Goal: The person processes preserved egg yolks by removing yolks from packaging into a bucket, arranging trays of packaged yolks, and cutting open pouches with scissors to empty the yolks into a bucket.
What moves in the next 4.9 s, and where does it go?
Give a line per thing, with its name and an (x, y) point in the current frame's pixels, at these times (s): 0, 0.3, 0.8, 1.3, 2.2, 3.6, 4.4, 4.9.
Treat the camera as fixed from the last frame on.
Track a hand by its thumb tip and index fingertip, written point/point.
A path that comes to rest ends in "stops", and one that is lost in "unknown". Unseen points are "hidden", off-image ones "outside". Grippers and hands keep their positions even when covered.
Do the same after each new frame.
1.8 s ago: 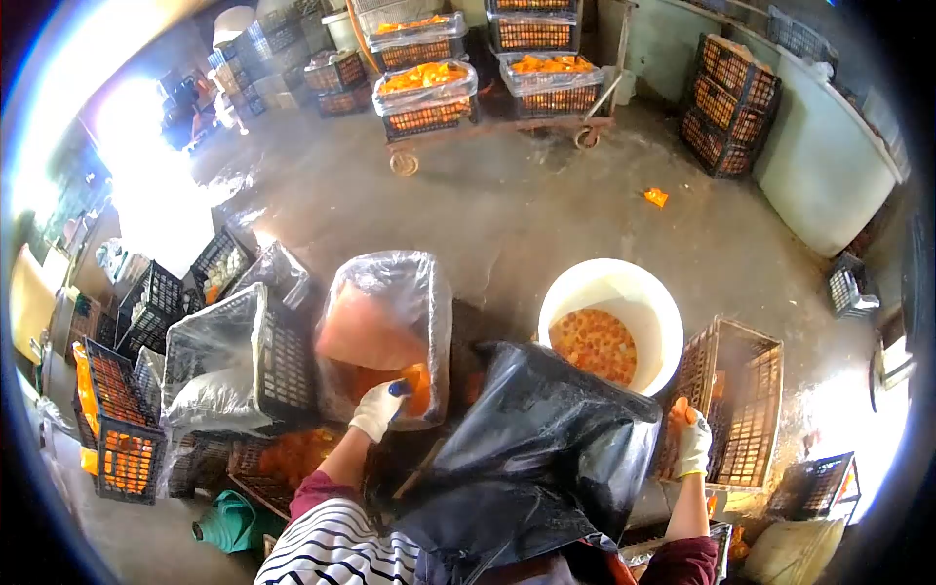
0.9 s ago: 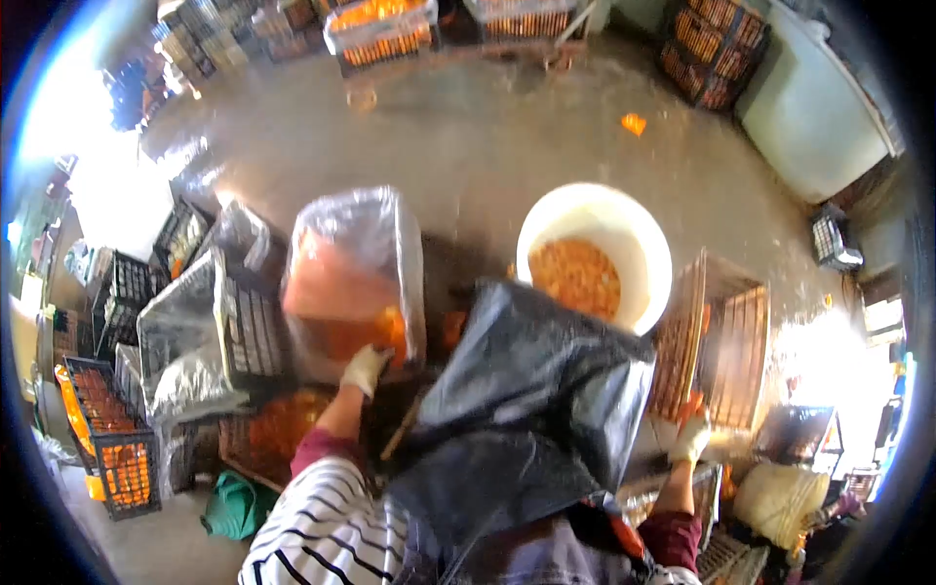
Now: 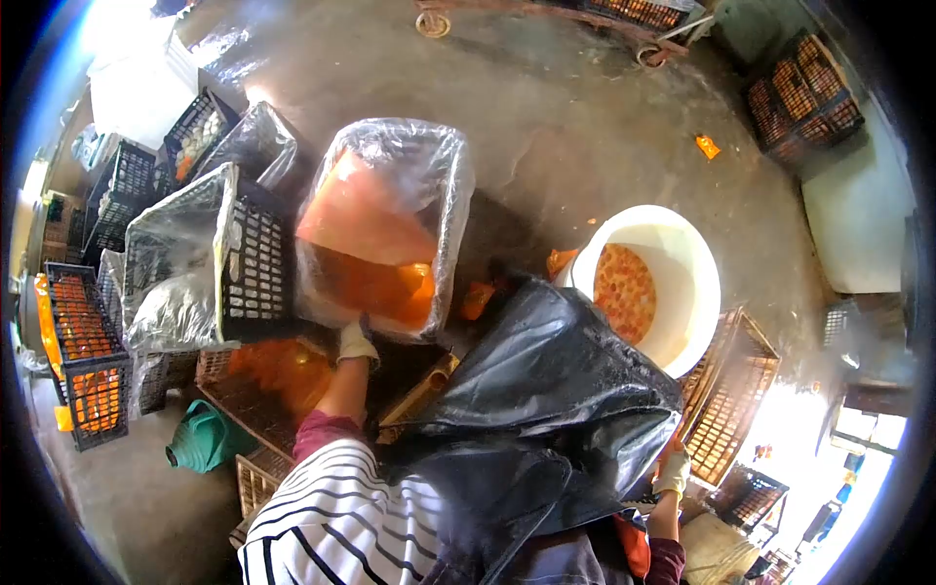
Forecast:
plastic-lined crate with flat orange pouches: (383, 230) (398, 166) (410, 122) (415, 110) (400, 88) stops
brown plastic crate: (727, 398) (727, 387) (729, 395) (727, 384) (723, 387) (616, 153) (506, 180) (428, 238)
left hand: (374, 317)/(368, 315) (365, 220)/(380, 225) (428, 203)/(436, 206) (399, 132)/(414, 132) (646, 227)/(641, 212) (626, 217)/(615, 205) (471, 281)/(455, 274) (413, 348)/(403, 332)
right hand: (675, 442)/(667, 442) (687, 418)/(683, 425) (684, 433)/(677, 439) (677, 446)/(670, 450) (691, 397)/(689, 402) (703, 232)/(697, 239) (699, 224)/(699, 237) (698, 221)/(694, 237)

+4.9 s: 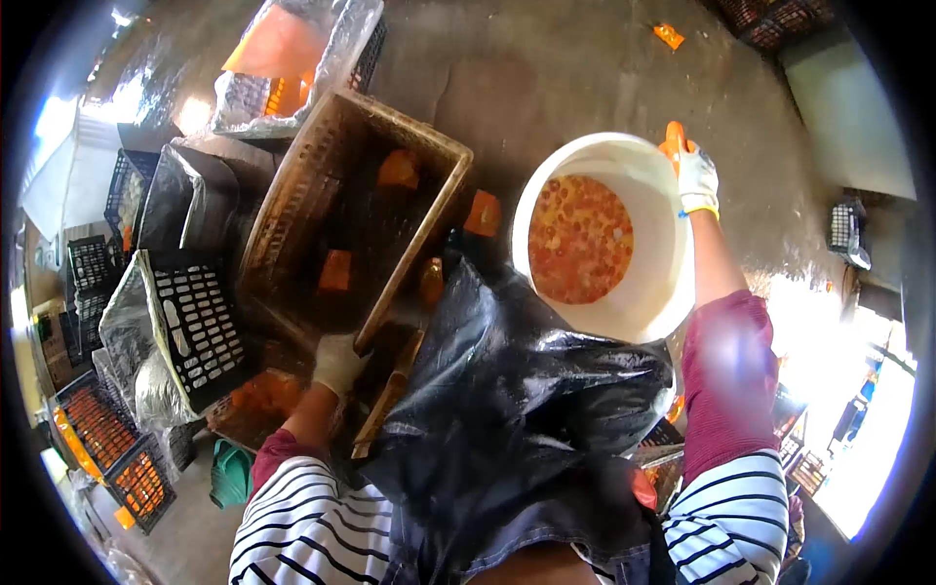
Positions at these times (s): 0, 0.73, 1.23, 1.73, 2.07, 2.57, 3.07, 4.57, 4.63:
brown plastic crate: (355, 227) (351, 205) (330, 240) (304, 253) (318, 245) (353, 240) (353, 240) (353, 240) hidden
left hand: (371, 351)/(358, 336) (391, 270)/(380, 237) (391, 269)/(386, 241) (382, 282)/(371, 270) (394, 281)/(358, 253) (648, 178)/(645, 99) (332, 209)/(379, 144) unknown
right hand: (674, 136)/(673, 153) (674, 130)/(674, 151) (666, 149)/(658, 153) (690, 220)/(689, 216) (698, 233)/(691, 239) (626, 183)/(597, 196) (355, 263)/(391, 213) unknown

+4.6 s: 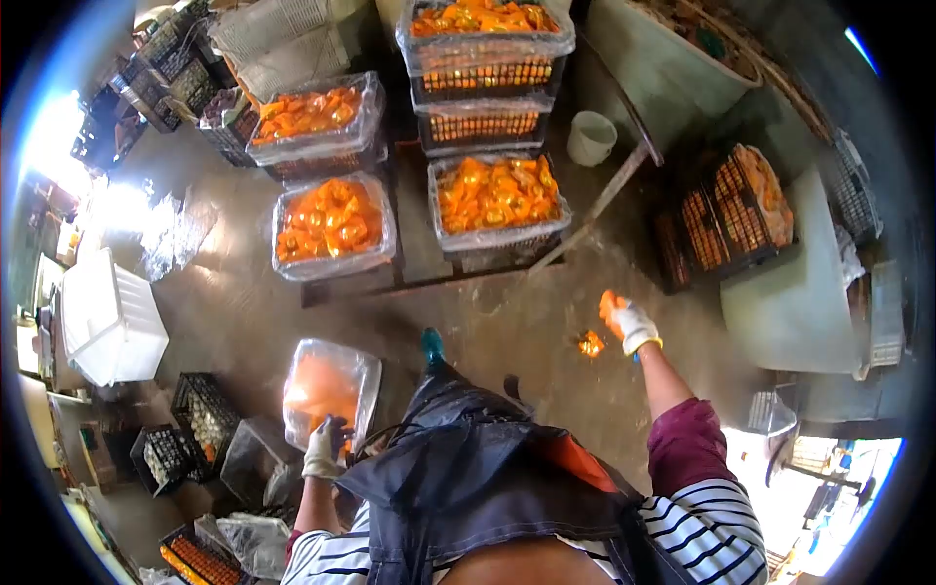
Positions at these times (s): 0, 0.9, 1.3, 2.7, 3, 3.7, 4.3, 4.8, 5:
lined crate full of orange yolk packets: (486, 44) (482, 36) (481, 39) (485, 57) (488, 57) (508, 77) (503, 121) (489, 187) (492, 207)
left hand: (326, 412)/(344, 418) (417, 30)/(408, 29) (408, 36)/(397, 39) (408, 21)/(408, 22) (403, 25)/(412, 17) (445, 60)/(437, 58) (426, 87)/(428, 87) (406, 159)/(406, 164) (399, 189)/(403, 189)
right hand: (606, 307)/(606, 311) (556, 36)/(561, 28) (543, 16)/(540, 23) (543, 17)/(539, 22) (556, 32)/(557, 33) (576, 52)/(573, 53) (593, 140)/(583, 145) (600, 198)/(583, 195) (591, 206)/(584, 206)

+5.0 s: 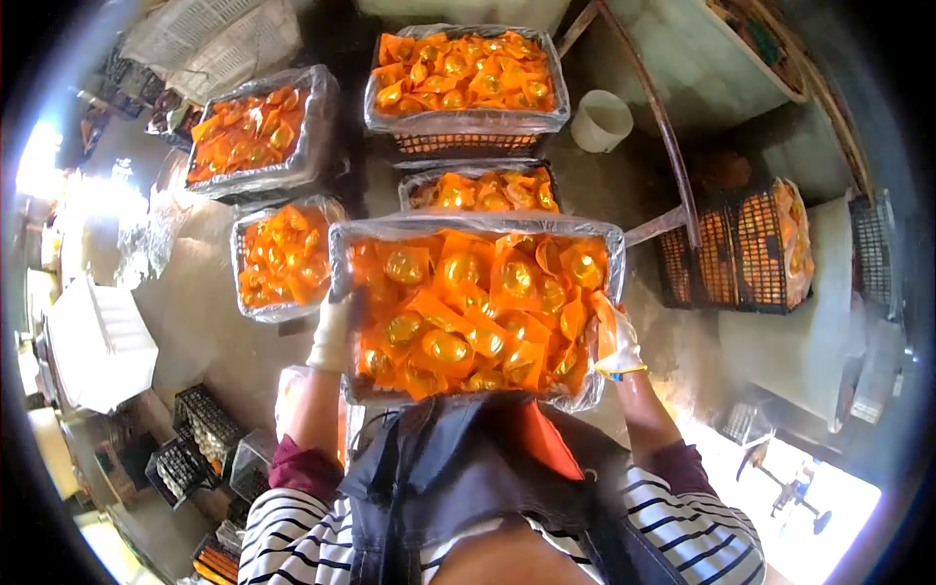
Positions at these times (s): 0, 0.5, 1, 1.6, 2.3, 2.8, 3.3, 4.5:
lined crate full of orange yolk packets: (475, 310) (465, 358) (443, 438) (421, 474) (381, 475) (396, 488) (395, 488) (382, 494)
left hand: (353, 285)/(358, 279) (362, 402)/(356, 389) (388, 528)/(377, 521) (445, 571)/(441, 567) (430, 559)/(429, 553) (456, 546)/(453, 538) (592, 520)/(590, 512) (696, 488)/(689, 483)
right hand: (602, 301)/(594, 296) (581, 314)/(573, 318) (482, 436)/(504, 450) (353, 469)/(368, 475) (307, 492)/(315, 494) (348, 533)/(332, 525) (352, 518)/(350, 509) (525, 584)/(518, 571)

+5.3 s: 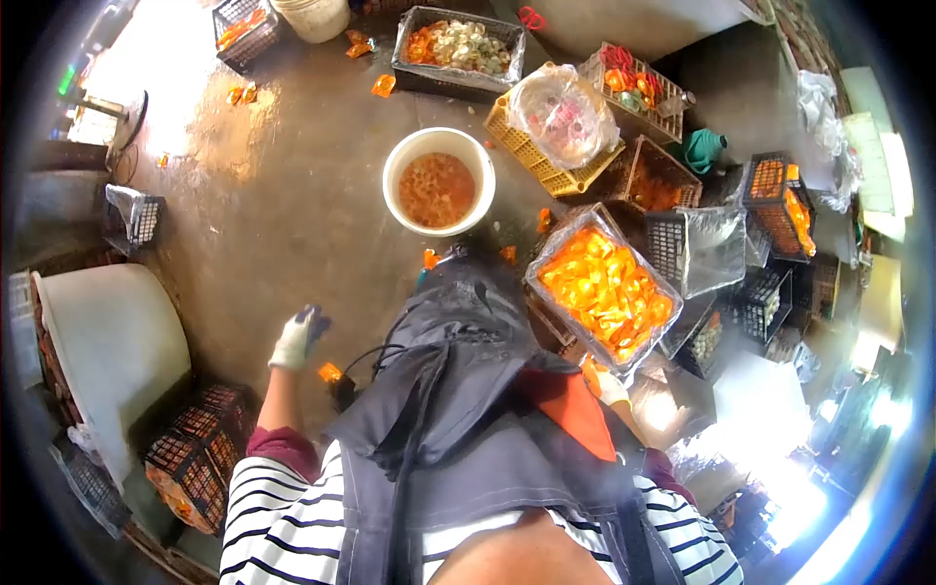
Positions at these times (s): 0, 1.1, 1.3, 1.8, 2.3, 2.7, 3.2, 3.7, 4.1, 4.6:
yellow crate stool with plastic-wrapped cushion: (556, 129) (556, 129) (554, 117) (527, 106) (525, 86) (518, 88) (508, 91) (499, 94) (498, 100) (565, 153)
left hand: (317, 315)/(322, 313) (470, 306)/(471, 302) (484, 332)/(488, 328) (528, 243)/(529, 243) (543, 216)/(541, 222) (542, 197)/(544, 200) (508, 227)/(506, 232) (552, 175)/(544, 183) unknown
right hand: (584, 365)/(585, 367) (558, 109)/(556, 110) (525, 99)/(520, 103) (476, 102)/(488, 101) (485, 122)/(488, 120) (480, 114)/(477, 114) (456, 123)/(452, 122) (471, 105)/(469, 103) (476, 121)/(471, 124) (469, 129)/(463, 130)

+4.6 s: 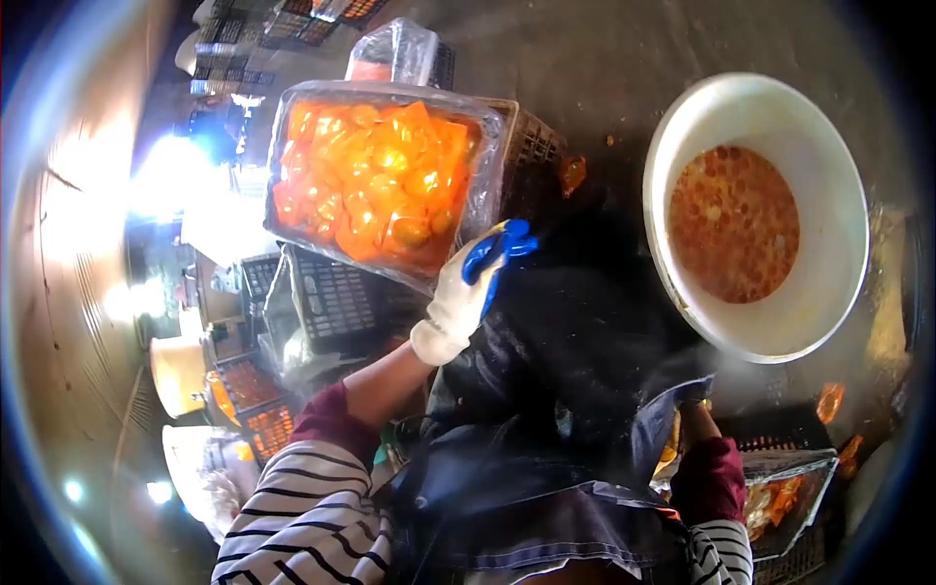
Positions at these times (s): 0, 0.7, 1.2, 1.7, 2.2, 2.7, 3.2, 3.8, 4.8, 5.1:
white bucket of egg yolks: (755, 216) (755, 216) (755, 216) (755, 216) (764, 158) (781, 158) (762, 181) (756, 191) stops
lined crate full of orange yolk packets: (380, 175) (380, 175) (383, 156) (391, 157) (374, 171) (356, 180) (375, 183) (367, 179) (395, 123) (405, 149)
left hand: (509, 255)/(512, 228) (557, 306)/(564, 285) (477, 247)/(435, 210) (456, 243)/(456, 216) (456, 258)/(432, 229) (416, 278)/(407, 252) (316, 265)/(303, 266) (329, 238)/(304, 232) (333, 192)/(331, 176) (342, 226)/(338, 210)
right hand: (672, 365)/(680, 360) (748, 532)/(809, 527) (676, 338)/(681, 324) (665, 338)/(666, 340) (713, 234)/(727, 218) (731, 243)/(735, 237) (721, 319)/(731, 294) (460, 137)/(465, 118) (567, 119)/(580, 109) (801, 498)/(788, 489)

